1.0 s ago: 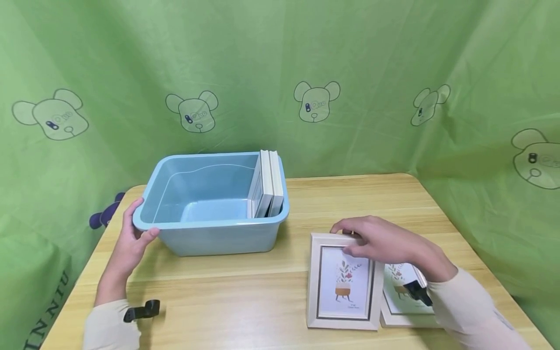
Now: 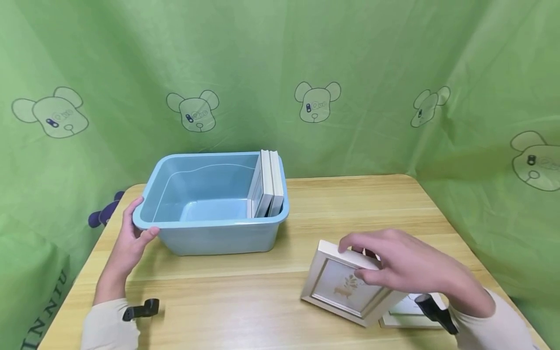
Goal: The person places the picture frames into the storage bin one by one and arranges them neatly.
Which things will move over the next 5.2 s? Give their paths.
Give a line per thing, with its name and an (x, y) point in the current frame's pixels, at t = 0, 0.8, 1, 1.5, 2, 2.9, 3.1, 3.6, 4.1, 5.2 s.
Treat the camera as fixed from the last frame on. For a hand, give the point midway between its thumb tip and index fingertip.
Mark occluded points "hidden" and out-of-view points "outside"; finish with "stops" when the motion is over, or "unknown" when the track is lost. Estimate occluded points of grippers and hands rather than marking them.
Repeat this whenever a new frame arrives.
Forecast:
cream picture frame with plant print: (352, 285) (338, 254) (331, 240) (313, 193) (290, 164) (263, 160) (262, 162) (259, 165) (259, 170) (255, 183)
right hand: (364, 261) (365, 228) (367, 210) (361, 163) (340, 130) (301, 123) (291, 125) (279, 130) (273, 136) (269, 147)

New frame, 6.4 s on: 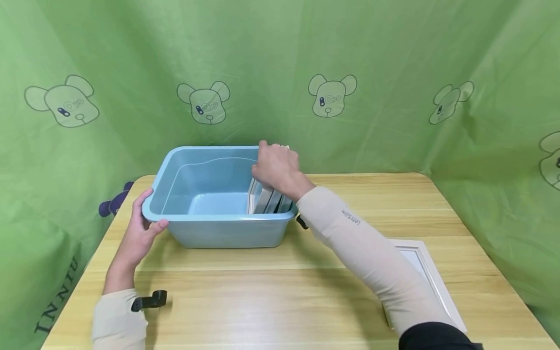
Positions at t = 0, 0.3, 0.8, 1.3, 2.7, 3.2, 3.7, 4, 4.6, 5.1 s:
cream picture frame with plant print: (423, 277) (423, 277) (423, 277) (423, 277) (423, 277) (423, 277) (423, 277) (423, 277) (460, 304) (465, 308)
right hand: (276, 156) (275, 166) (273, 172) (271, 176) (343, 220) (391, 235) (410, 247) (411, 245) stops

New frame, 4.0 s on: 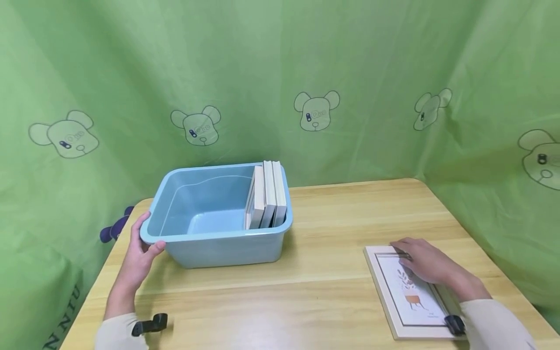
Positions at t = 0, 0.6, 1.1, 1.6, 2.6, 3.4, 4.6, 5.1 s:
cream picture frame with plant print: (411, 291) (412, 291) (412, 292) (412, 289) (407, 284) (380, 272) (313, 222) (295, 190)
right hand: (406, 249) (405, 250) (406, 246) (410, 238) (425, 246) (409, 239) (387, 167) (361, 140)

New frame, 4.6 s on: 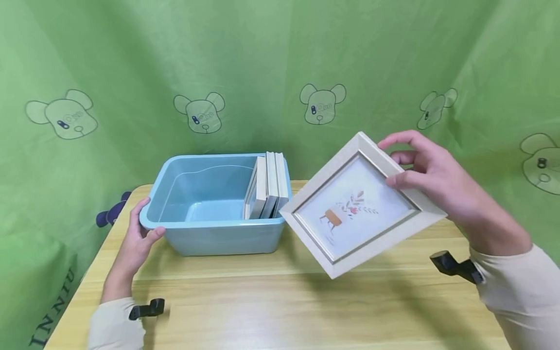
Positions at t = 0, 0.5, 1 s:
cream picture frame with plant print: (356, 207) (324, 176) (295, 156)
right hand: (394, 163) (370, 135) (342, 121)

